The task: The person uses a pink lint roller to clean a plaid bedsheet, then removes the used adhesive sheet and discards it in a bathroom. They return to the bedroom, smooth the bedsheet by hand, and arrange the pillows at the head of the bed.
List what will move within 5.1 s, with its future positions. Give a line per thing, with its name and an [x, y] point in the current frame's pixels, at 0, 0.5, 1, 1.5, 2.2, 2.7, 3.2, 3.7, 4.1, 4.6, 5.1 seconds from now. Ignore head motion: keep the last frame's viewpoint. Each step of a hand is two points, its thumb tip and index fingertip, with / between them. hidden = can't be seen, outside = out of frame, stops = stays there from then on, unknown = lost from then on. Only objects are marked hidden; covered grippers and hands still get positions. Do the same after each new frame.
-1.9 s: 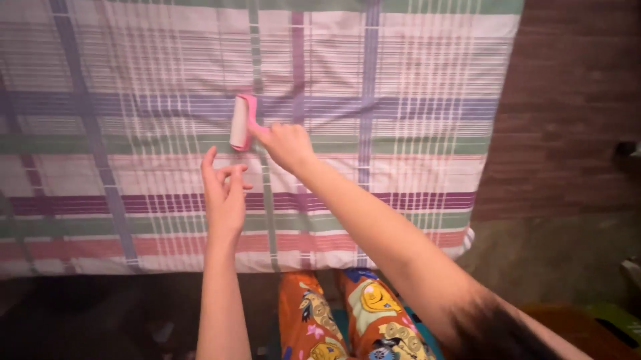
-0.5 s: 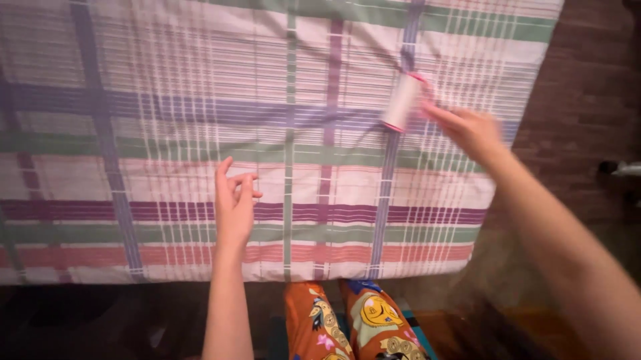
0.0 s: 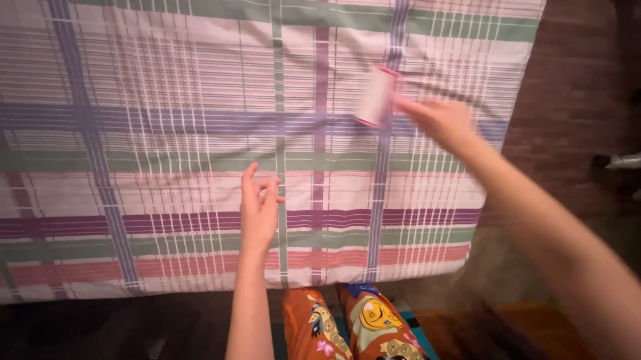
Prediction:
pink lint roller: [385, 99] [382, 47] [383, 48] [382, 172] [372, 133] [368, 158] [383, 226] [183, 182] [293, 201] [261, 196] [346, 232]
left hand: [272, 181]/[256, 163] [261, 185]/[249, 167] [304, 184]/[290, 167] [285, 187]/[272, 165] [302, 212]/[291, 188] [283, 240]/[268, 217] [217, 241]/[205, 220] [155, 249]/[144, 228] [153, 261]/[144, 240] [183, 245]/[177, 223] [232, 237]/[221, 217]
right hand: [403, 115]/[392, 100] [391, 43]/[413, 51] [404, 70]/[389, 52] [390, 202]/[382, 177] [367, 162]/[374, 133] [364, 186]/[366, 158] [391, 253]/[385, 234] [200, 191]/[199, 185] [303, 202]/[275, 198] [285, 211]/[267, 205] [375, 243]/[355, 240]

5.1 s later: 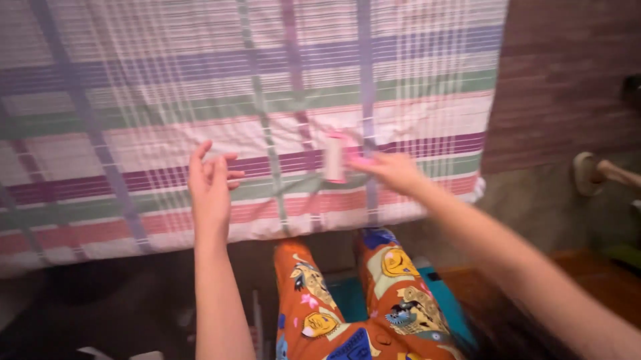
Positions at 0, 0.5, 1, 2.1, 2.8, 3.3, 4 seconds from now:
pink lint roller: [342, 159] [380, 161] [261, 180] [292, 142] [341, 118] [269, 106] [320, 48]
left hand: [219, 160]/[207, 143] [253, 157]/[242, 141] [191, 169]/[181, 151] [174, 182]/[167, 168] [269, 133]/[262, 119] [196, 147]/[190, 136] [245, 122]/[241, 105]
right hand: [373, 168]/[351, 166] [413, 171]/[392, 169] [280, 197]/[284, 184] [330, 149]/[309, 150] [364, 133]/[350, 125] [280, 108]/[290, 109] [343, 61]/[329, 59]

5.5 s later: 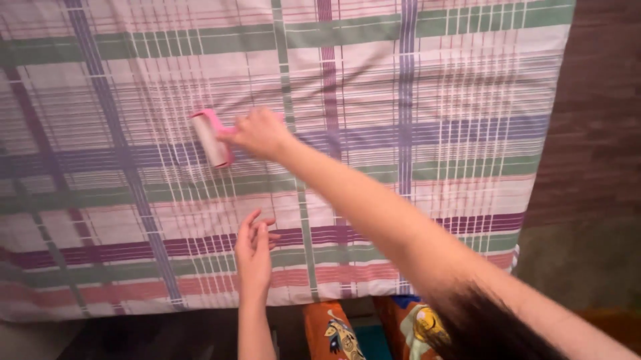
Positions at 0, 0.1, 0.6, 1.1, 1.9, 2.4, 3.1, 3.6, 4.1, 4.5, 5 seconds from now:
pink lint roller: [215, 138] [249, 127] [542, 90] [214, 96] [421, 188] [463, 218] [359, 240] [552, 282] [340, 275] [380, 276] [506, 286]
left hand: [262, 225]/[262, 211] [261, 227]/[261, 213] [296, 214]/[295, 198] [249, 231]/[248, 215] [327, 264]/[328, 247] [328, 269]/[330, 252] [339, 283]/[342, 267] [333, 283]/[336, 266] [317, 293]/[321, 276] [284, 298]/[288, 282] [277, 332]/[280, 316]
right hand: [242, 142]/[220, 136] [271, 128]/[262, 132] [584, 111]/[576, 108] [250, 122]/[224, 105] [447, 202]/[432, 198] [496, 233]/[479, 232] [376, 260]/[362, 253] [563, 300]/[537, 289] [355, 290]/[345, 289] [401, 291]/[386, 289] [556, 315]/[521, 297]

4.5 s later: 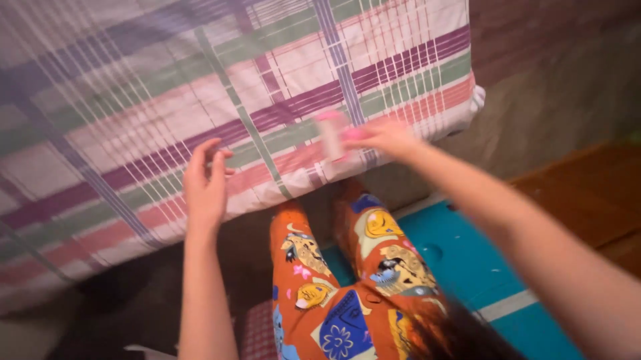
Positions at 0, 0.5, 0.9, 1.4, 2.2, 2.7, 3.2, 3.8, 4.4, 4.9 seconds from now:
pink lint roller: [337, 135] [467, 107] [289, 158] [290, 149] [357, 145] [275, 348] outside outside outside outside
left hand: [219, 154]/[219, 138] [228, 194]/[229, 182] [223, 216]/[217, 203] [189, 226]/[185, 212] [259, 199]/[229, 168] outside/[178, 296] outside outside outside outside
right hand: [362, 143]/[345, 144] [520, 113]/[481, 106] [325, 160]/[301, 162] [331, 145]/[305, 149] [405, 150]/[409, 186] [371, 251]/[381, 307] [356, 305]/[367, 358] outside/[196, 342] outside outside

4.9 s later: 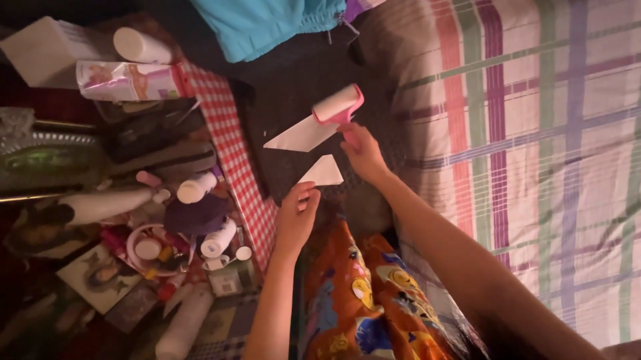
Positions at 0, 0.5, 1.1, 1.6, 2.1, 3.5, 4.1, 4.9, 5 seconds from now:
pink lint roller: [340, 112] [363, 112] [360, 117] [360, 117] [360, 117] hidden hidden hidden hidden
long white adhesive sheet: [299, 135] [299, 135] [308, 131] [314, 136] [369, 160] outside outside outside outside
small triangular white adhesive sheet: [324, 172] [324, 172] [324, 172] [315, 176] [415, 186] outside outside outside outside
left hand: [319, 191]/[314, 183] [319, 181]/[315, 174] [299, 146]/[290, 128] [297, 151]/[293, 141] [350, 185]/[331, 169] outside outside outside outside
right hand: [342, 143]/[339, 128] [361, 157]/[366, 123] [341, 179]/[345, 164] [328, 182]/[334, 172] [423, 199]/[427, 186] outside outside outside outside

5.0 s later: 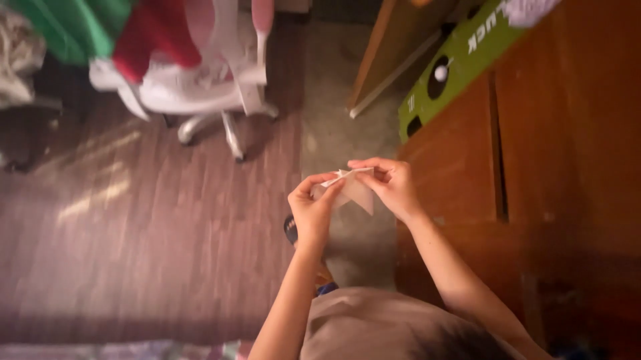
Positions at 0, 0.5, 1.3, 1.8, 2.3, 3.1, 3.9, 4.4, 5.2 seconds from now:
long white adhesive sheet: [350, 186] [336, 28] outside outside outside outside outside outside outside
small triangular white adhesive sheet: [350, 186] [335, 20] outside outside outside outside outside outside outside
left hand: [347, 180]/[336, 176] [332, 8]/outside outside outside outside outside outside outside outside
right hand: [353, 174]/[351, 163] [347, 30]/[350, 21] outside outside outside outside outside outside outside

